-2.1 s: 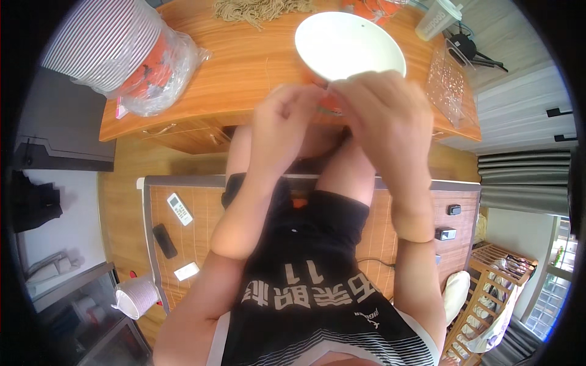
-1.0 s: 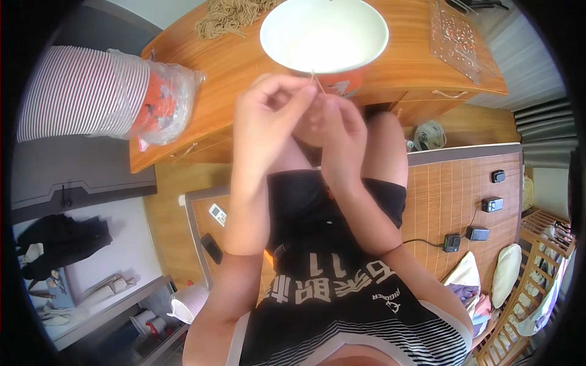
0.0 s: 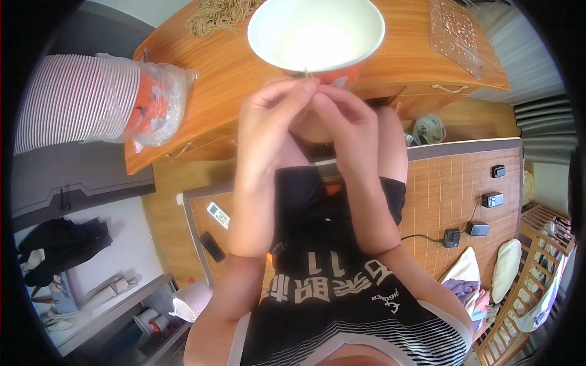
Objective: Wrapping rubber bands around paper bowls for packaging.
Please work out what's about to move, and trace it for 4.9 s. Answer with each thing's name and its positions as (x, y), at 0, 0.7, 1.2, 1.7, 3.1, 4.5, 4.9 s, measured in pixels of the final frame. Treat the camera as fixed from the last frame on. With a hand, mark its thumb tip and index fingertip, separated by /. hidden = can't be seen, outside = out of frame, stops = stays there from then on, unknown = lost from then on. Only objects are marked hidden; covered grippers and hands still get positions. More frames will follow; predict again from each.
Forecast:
orange and white paper bowl: (317, 38) (317, 38) (317, 38) (317, 38) (312, 27) (311, 26) (318, 31)
piece of tan twine: (308, 77) (316, 74) (320, 75) (323, 70) (317, 67) (324, 60) (307, 60)
left hand: (306, 88)/(312, 83) (312, 81)/(306, 76) (317, 83)/(314, 78) (321, 79)/(316, 73) (316, 82)/(313, 73) (316, 68)/(311, 61) (289, 63)/(286, 60)
right hand: (318, 97)/(312, 87) (314, 97)/(316, 92) (332, 89)/(337, 81) (347, 84)/(346, 74) (338, 73)/(327, 63) (337, 64)/(331, 57) (342, 67)/(336, 59)

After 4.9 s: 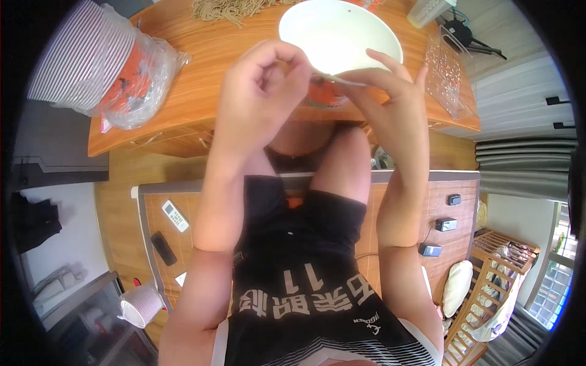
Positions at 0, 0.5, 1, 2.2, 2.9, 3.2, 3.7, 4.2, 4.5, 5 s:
orange and white paper bowl: (338, 49) (340, 39) (344, 52) (344, 38) (342, 41) (333, 45) stops
piece of tan twine: (320, 74) (320, 73) hidden (294, 66) (291, 16) (250, 5) (223, 23) (280, 27) stops
left hand: (307, 73)/(304, 69) (310, 76)/(310, 73) (309, 62)/(304, 40) (253, 147)/(270, 126) (187, 19)/(224, 1) (107, 26)/outside (146, 39)/(182, 20) (296, 94)/(291, 100) (297, 93)/(291, 98) (304, 84)/(297, 91)
right hand: (348, 88)/(344, 80) (323, 90)/(325, 80) (331, 109)/(333, 100) (366, 111)/(370, 90) (326, 75)/(336, 62) (345, 79)/(347, 72) (347, 85)/(348, 80) (335, 81)/(339, 72) stops

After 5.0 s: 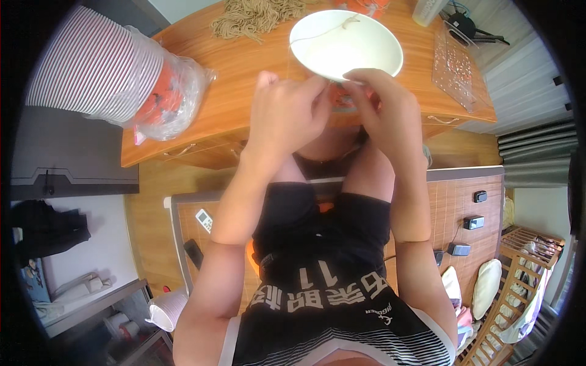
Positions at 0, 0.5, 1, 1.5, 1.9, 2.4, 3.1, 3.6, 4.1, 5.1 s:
piece of tan twine: (295, 42) (295, 42) (296, 43) (297, 47) (301, 41) (299, 40) (300, 41) (299, 42) (302, 41) (307, 51)
left hand: (324, 92)/(318, 98) (328, 87)/(323, 90) (320, 92)/(319, 89) (316, 82)/(324, 83) (317, 81)/(318, 81) (312, 79)/(313, 78) (319, 82)/(318, 80) (319, 84)/(316, 82) (323, 82)/(315, 78) (333, 94)/(334, 86)
right hand: (351, 88)/(351, 79) (344, 73)/(336, 72) (348, 61)/(354, 59) (326, 101)/(330, 101) (312, 107)/(315, 91) (310, 92)/(304, 84) (313, 94)/(312, 85) (326, 90)/(315, 85) (321, 97)/(320, 92) (343, 88)/(343, 80)

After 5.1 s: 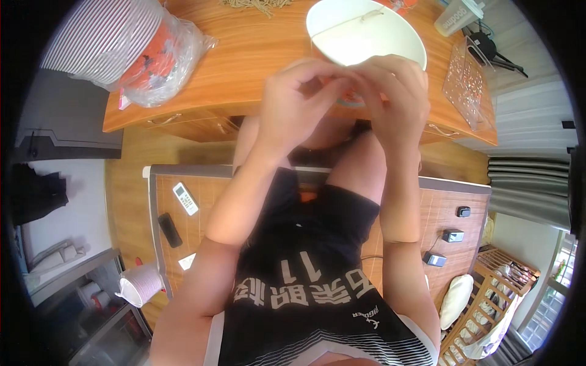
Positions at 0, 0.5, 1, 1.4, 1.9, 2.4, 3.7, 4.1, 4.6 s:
orange and white paper bowl: (364, 42) (363, 41) (364, 39) (362, 35) (361, 30) (354, 34) hidden hidden hidden
left hand: (341, 82)/(344, 74) (334, 81)/(337, 74) (341, 69)/(342, 60) (339, 68)/(343, 61) (340, 64)/(339, 57) (322, 67)/(324, 60) unknown
right hand: (354, 78)/(357, 70) (357, 83)/(356, 72) (364, 72)/(364, 64) (360, 62)/(357, 61) (355, 62)/(352, 60) (351, 72)/(347, 63) unknown

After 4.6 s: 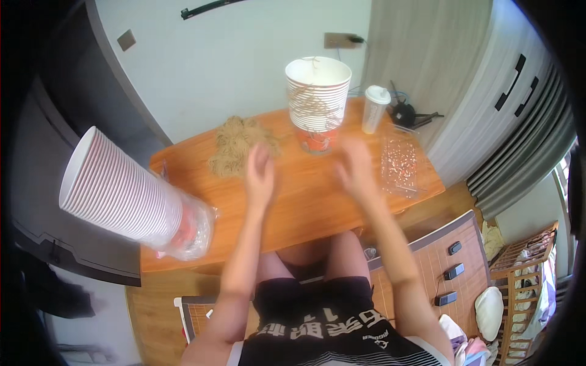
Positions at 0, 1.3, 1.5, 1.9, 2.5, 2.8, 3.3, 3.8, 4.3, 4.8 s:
orange and white paper bowl: (79, 167) (86, 147) (78, 146) hidden (316, 218) (330, 199) (324, 199) stops
left hand: (269, 163)/(259, 144) (68, 165)/(71, 159) (61, 159)/(62, 156) unknown
right hand: (331, 165)/(339, 141) (322, 203)/(325, 187) (320, 203)/(324, 186) (322, 204)/(327, 186) (314, 250)/(353, 190) (326, 228)/(369, 184) (330, 234)/(380, 187) (368, 283)/(386, 264) (347, 278)/(353, 265) (346, 279)/(351, 267)

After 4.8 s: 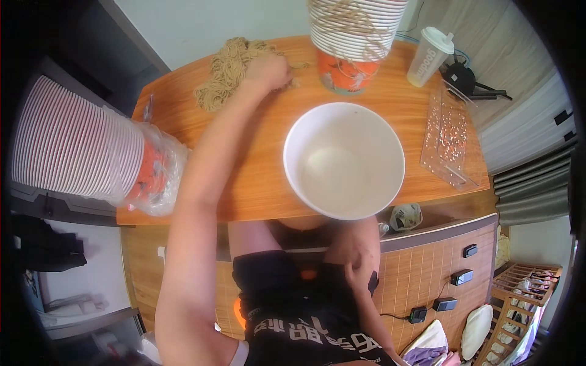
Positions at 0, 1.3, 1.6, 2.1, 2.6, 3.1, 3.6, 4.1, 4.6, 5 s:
piece of tan twine: hidden (177, 2) (121, 12) (182, 168) (261, 270) (282, 285) (298, 247) (303, 246) (309, 251) (312, 255)
right hand: (348, 259)/(356, 246) (342, 263)/(349, 252) (324, 273)/(329, 261) (245, 285)/(242, 250) (294, 275)/(293, 265) (287, 276)/(275, 271) (316, 250)/(316, 239) (324, 247)/(321, 245) (320, 257)/(321, 253) (323, 255)/(323, 253)

